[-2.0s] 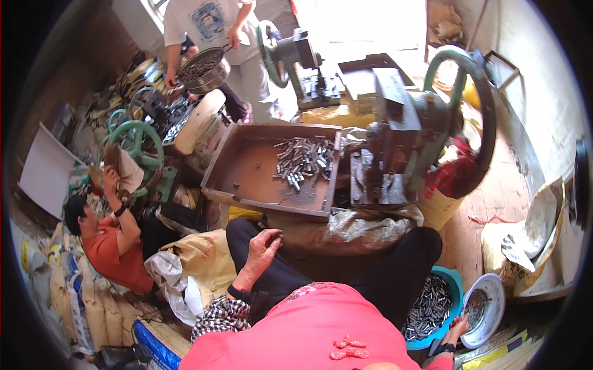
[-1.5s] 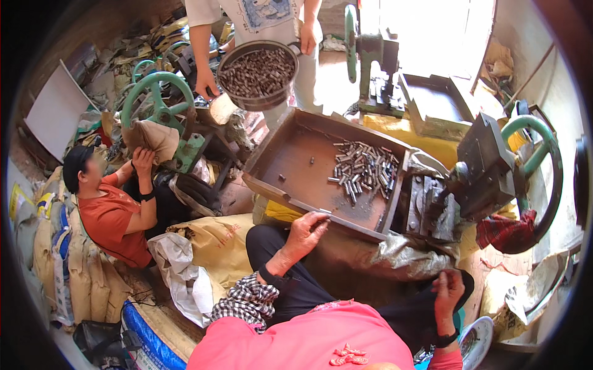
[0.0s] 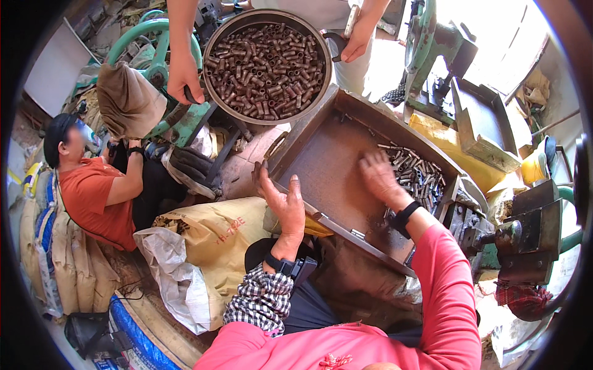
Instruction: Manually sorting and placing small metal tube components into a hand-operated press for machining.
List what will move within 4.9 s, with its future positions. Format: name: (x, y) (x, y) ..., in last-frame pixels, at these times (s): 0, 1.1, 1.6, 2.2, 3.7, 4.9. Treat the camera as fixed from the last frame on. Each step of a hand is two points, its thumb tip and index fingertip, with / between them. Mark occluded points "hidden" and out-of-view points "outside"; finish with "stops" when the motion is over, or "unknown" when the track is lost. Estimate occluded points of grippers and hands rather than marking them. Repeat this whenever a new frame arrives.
left hand: (293, 178)/(265, 163) (267, 180)/(258, 166) (269, 177)/(260, 165) stops
right hand: (366, 171)/(363, 162) (384, 205)/(384, 191) (382, 202)/(380, 192) (382, 164)/(388, 147) (377, 134)/(379, 125) (361, 132)/(366, 118)

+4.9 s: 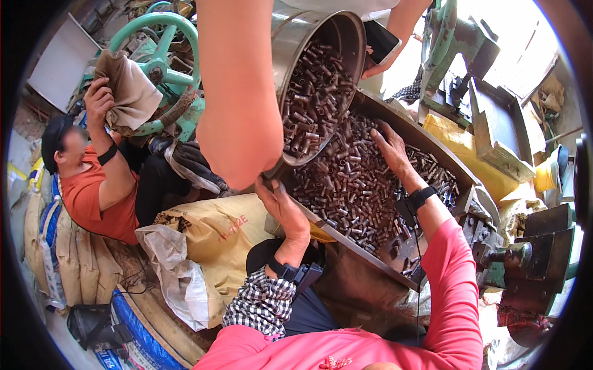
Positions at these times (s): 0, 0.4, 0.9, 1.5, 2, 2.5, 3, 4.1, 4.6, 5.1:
left hand: (274, 181)/(260, 170) (285, 187)/(275, 174) (281, 186)/(274, 168) (272, 183)/(264, 172) (270, 185)/(261, 173) (273, 182)/(260, 172) (278, 179)/(260, 168) (392, 228)/(406, 211) (389, 229)/(397, 220) (389, 247)/(393, 242)
right hand: (372, 133)/(378, 117) (359, 151)/(367, 134) (356, 180)/(358, 169) (379, 178)/(384, 163) (358, 115)/(363, 105) (346, 133)/(351, 125) (329, 156)/(332, 137) (375, 193)/(379, 166) (427, 223)/(427, 217) (420, 225)/(423, 220)

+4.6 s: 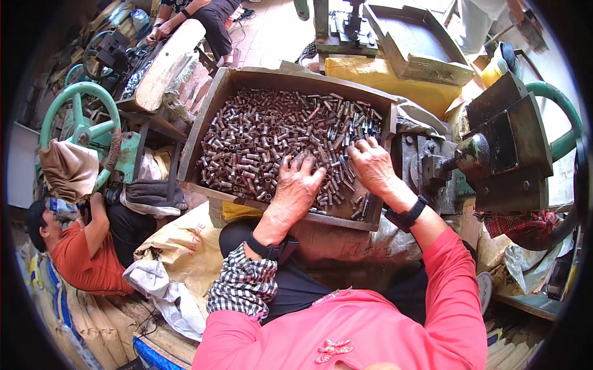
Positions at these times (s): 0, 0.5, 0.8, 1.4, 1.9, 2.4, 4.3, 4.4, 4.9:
small metal tube: hidden hidden hidden hidden (355, 184) (374, 238) (455, 305) (454, 308) hidden
left hand: (318, 180)/(322, 169) (328, 197)/(331, 191) (340, 202)/(346, 195) (345, 189)/(346, 182) (346, 193)/(348, 187) (371, 245)/(373, 238) (385, 224)/(391, 218) (385, 223)/(390, 217) (367, 210)/(368, 208)
right hand: (358, 159)/(355, 154) (352, 165)/(354, 159) (346, 174)/(346, 166) (354, 166)/(358, 161) (364, 188)/(368, 183) (378, 240)/(382, 235) (460, 304)/(459, 303) (460, 307)/(458, 306) (456, 308)/(455, 308)

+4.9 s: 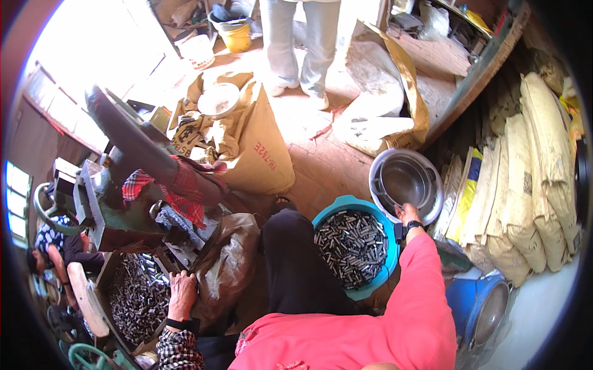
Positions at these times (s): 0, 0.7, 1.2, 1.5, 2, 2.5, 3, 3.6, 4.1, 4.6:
white plastic basin with patterned bottom: (406, 186) (406, 186) (406, 187) (407, 184) (293, 150) (271, 163) (268, 168) (274, 173) (277, 161) (295, 86)
round steel pot: (406, 184) (362, 255) (362, 247) stops
left hand: (191, 283)/(192, 281) (196, 279)/(197, 278) (195, 281)/(195, 280) (195, 282)/(195, 279) (190, 290)/(186, 285) (196, 294)/(189, 287) (187, 286)/(181, 281) (185, 286)/(180, 282) (184, 286)/(179, 282) (186, 285)/(171, 277)
right hand: (404, 203)/(406, 202) (393, 255)/(394, 254) (415, 217)/(414, 221) (422, 215)/(423, 215) (350, 169)/(348, 168) (325, 175)/(325, 174) (319, 177)/(318, 174) (325, 176)/(323, 178) (333, 173)/(331, 175) (354, 116)/(358, 128)

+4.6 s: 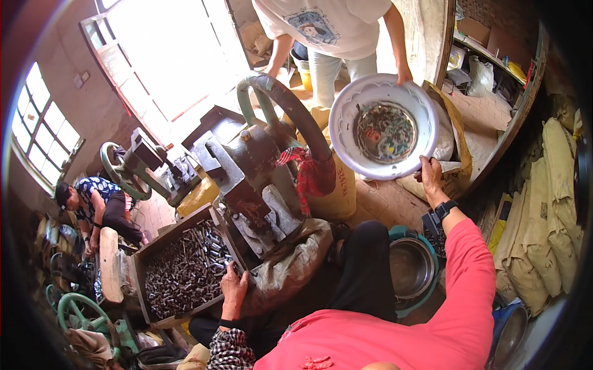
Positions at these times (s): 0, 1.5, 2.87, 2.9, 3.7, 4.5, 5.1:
white plastic basin with patterned bottom: (384, 127) (388, 203) stops
left hand: (245, 274)/(233, 263) (214, 270)/(210, 261) (226, 278)/(223, 276) (226, 278)/(223, 276) (227, 276)/(223, 274) (211, 272)/(211, 266) (223, 270)/(221, 264)
right hand: (419, 155)/(421, 166) (287, 265)/(283, 258) (233, 268)/(235, 265) (232, 268)/(235, 265) (231, 266)/(233, 265) (228, 260)/(230, 256) (232, 264)/(232, 259)

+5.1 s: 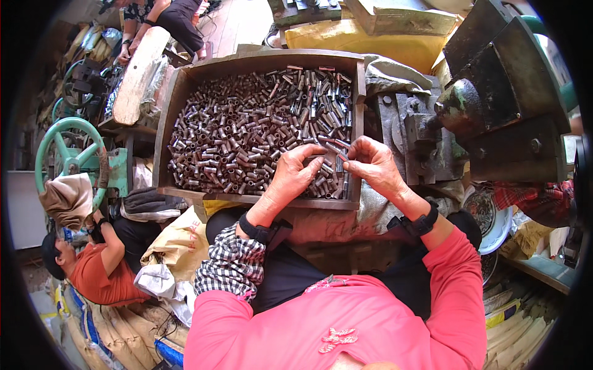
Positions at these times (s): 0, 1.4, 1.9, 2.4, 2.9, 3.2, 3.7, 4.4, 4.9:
small shiny metal tube: (335, 148) hidden hidden (438, 219) (349, 161) (347, 157) (346, 158) stops
left hand: (322, 160)/(323, 148) (315, 162)/(316, 158) (324, 166)/(323, 159) (307, 159)/(309, 149) (311, 159)/(313, 149) (293, 143)/(292, 122) (317, 159)/(311, 150) (331, 158)/(337, 153) (331, 158)/(336, 154)
right hand: (345, 163)/(351, 156) (501, 208)/(500, 206) (486, 212)/(488, 212) (446, 221)/(442, 208) (352, 159)/(352, 156) (355, 153)/(353, 153) stops

